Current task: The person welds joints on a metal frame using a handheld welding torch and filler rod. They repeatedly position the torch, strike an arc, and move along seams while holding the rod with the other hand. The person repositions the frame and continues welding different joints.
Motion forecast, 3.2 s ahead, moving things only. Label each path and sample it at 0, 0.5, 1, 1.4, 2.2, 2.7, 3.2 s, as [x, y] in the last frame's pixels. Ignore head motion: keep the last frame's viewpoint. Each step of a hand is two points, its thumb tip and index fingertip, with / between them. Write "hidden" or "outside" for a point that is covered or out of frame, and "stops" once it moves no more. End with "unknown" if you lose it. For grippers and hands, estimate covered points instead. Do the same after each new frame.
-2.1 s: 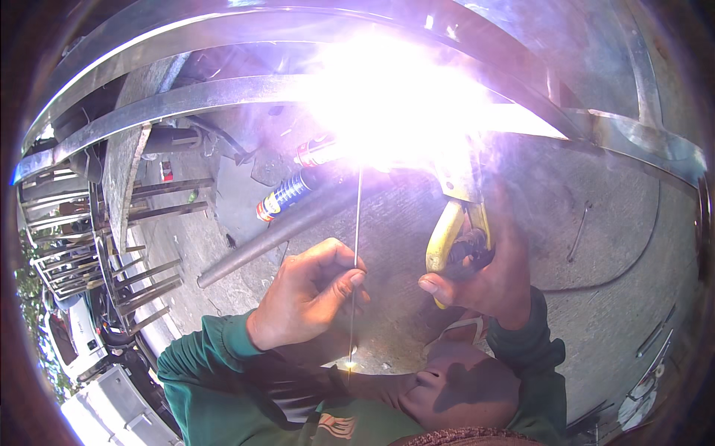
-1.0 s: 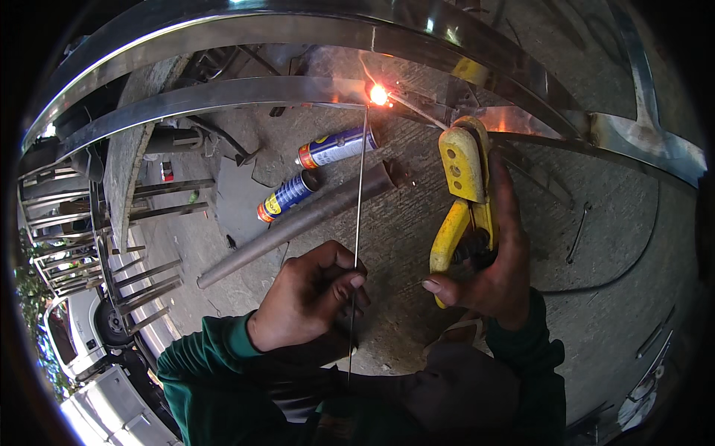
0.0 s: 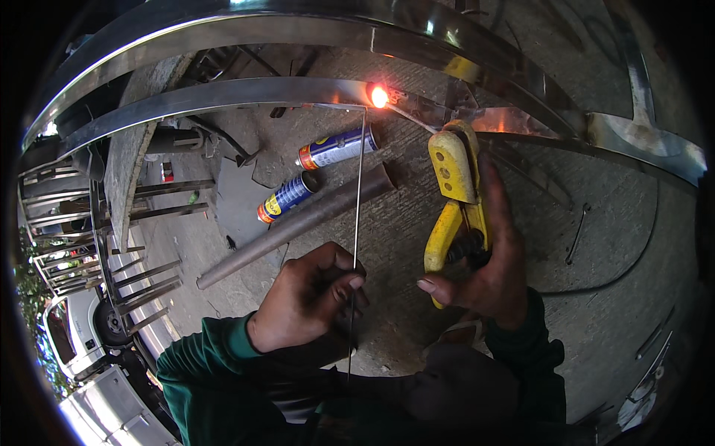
yellow electrode holder: [457, 201] [458, 208] [469, 188] [469, 189] [465, 187] stops
thin silver filler rod: [356, 243] [353, 264] [348, 236] stops
short welding electrode stub: [411, 117] [425, 109] [438, 102] hidden hidden [437, 102] hidden
right hand: [423, 281]/[484, 155] [421, 278]/[472, 157] [421, 257]/[498, 158] [421, 253]/[492, 156] [420, 251]/[490, 154] [419, 252]/[498, 151] [418, 250]/[484, 155]

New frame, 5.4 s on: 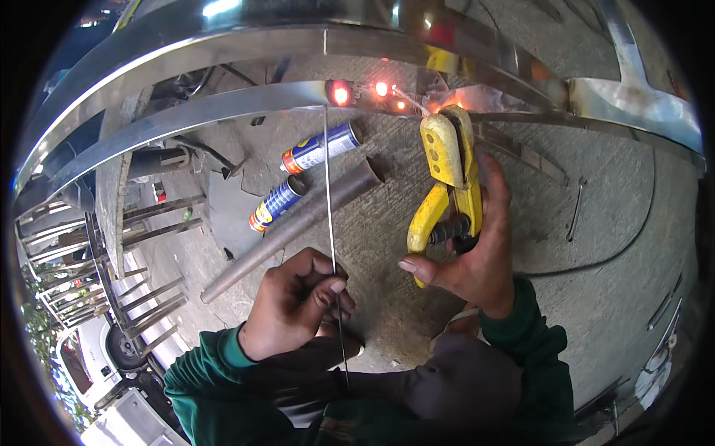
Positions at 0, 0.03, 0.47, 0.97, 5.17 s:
thin silver filler rod: [332, 243] [335, 242] [372, 239] [370, 238] [354, 233]
left hand: [342, 283]/[339, 280] [344, 282]/[341, 278] [375, 264]/[370, 265] [373, 262]/[371, 263] [356, 272]/[356, 272]

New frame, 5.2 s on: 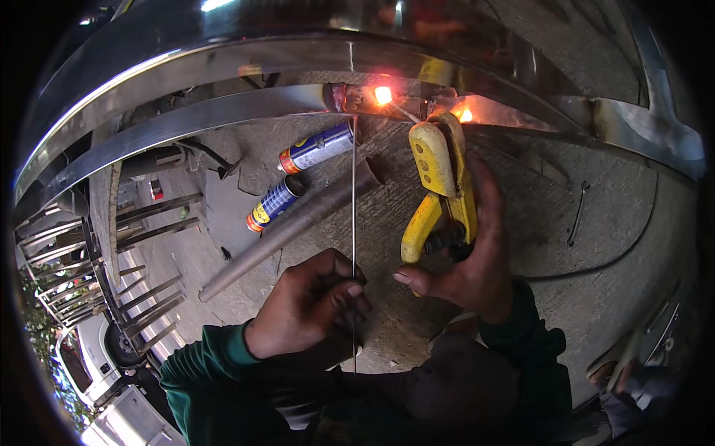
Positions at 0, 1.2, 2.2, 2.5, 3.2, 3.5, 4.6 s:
thin silver filler rod: [354, 245] [373, 246] stops
left hand: [356, 286]/[356, 285] [374, 281]/[379, 281] [376, 281]/[377, 277] [377, 279]/[380, 278] [373, 282]/[373, 279] stops
right hand: [402, 276]/[474, 155] [405, 270]/[458, 157] [400, 267]/[460, 152] [399, 271]/[446, 169] [402, 276]/[465, 151] [400, 278]/[453, 165] [400, 275]/[451, 161]

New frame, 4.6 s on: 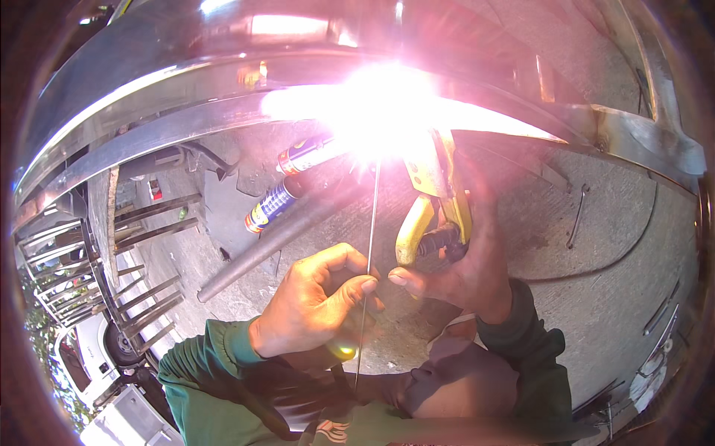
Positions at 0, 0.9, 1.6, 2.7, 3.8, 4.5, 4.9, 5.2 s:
yellow electrode holder: [437, 196] [435, 210] [435, 194] [430, 194] [424, 191] [547, 275] [520, 264] [567, 263]
thin silver filler rod: [371, 248] [369, 255] [371, 248] [366, 266] [361, 266] [348, 277] [376, 260] [365, 233]
short welding electrode stub: hidden hidden [400, 118] [398, 122] [393, 119] [569, 197] [519, 188] [587, 202]
left hand: [370, 285]/[372, 283] [370, 284]/[371, 283] [369, 284]/[367, 283] [360, 293]/[361, 291] [358, 293]/[358, 293] [349, 290]/[350, 286] [376, 266]/[376, 263] [351, 260]/[358, 255]
right hand: [399, 277]/[451, 161] [397, 276]/[442, 170] [398, 281]/[459, 155] [396, 276]/[452, 153] [392, 270]/[445, 153] [553, 301]/[539, 240] [490, 350]/[545, 228] [568, 292]/[560, 255]

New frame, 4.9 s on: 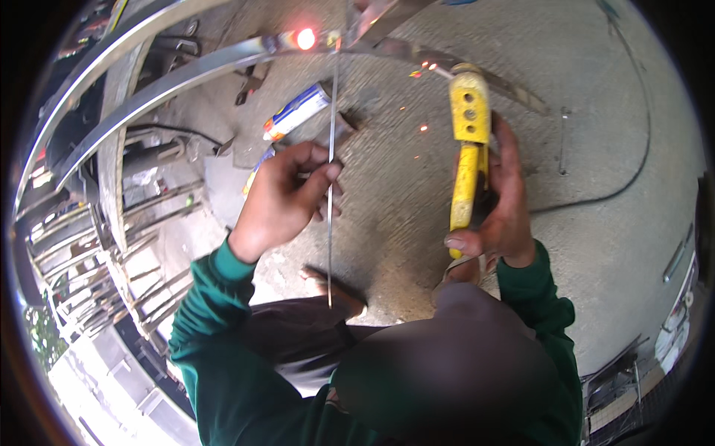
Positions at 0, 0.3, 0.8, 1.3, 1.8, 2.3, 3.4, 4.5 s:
yellow electrode holder: [469, 145] [551, 173] [612, 189] hidden [648, 338] hidden hidden hidden
thin silver filler rod: [332, 167] [328, 155] [270, 203] [67, 302] hidden hidden hidden hidden
short welding electrode stub: [440, 70] [554, 105] hidden hidden hidden hidden hidden hidden
left hand: [331, 172]/[333, 172] [318, 182]/[325, 178] [250, 221]/[261, 216] [75, 322]/[81, 321] unknown
right hand: [458, 242]/[495, 115] [558, 202]/[543, 168] [620, 211]/[604, 172] unknown

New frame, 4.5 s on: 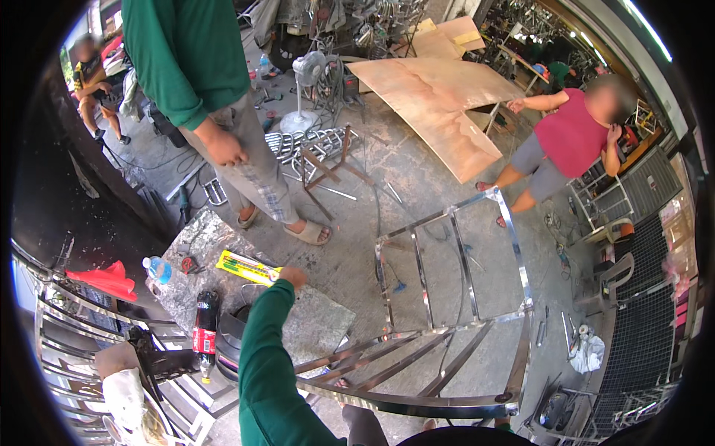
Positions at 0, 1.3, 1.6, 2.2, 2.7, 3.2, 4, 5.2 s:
yellow electrode holder: hidden [514, 369] [530, 375] [578, 434] [591, 423] [568, 429] [498, 386] [444, 367]
thin silver filler rod: hidden outside outside outside outside outside [470, 419] [374, 373]
long coated welding electrode: hidden outside outside outside outside outside [461, 361] [421, 345]
right hand: [498, 403]/[509, 392] [501, 386]/[507, 374] [522, 397]/[528, 373] outside/[591, 422] [578, 439]/[603, 410] outside/[570, 414] [500, 396]/[500, 371] [436, 391]/[448, 355]

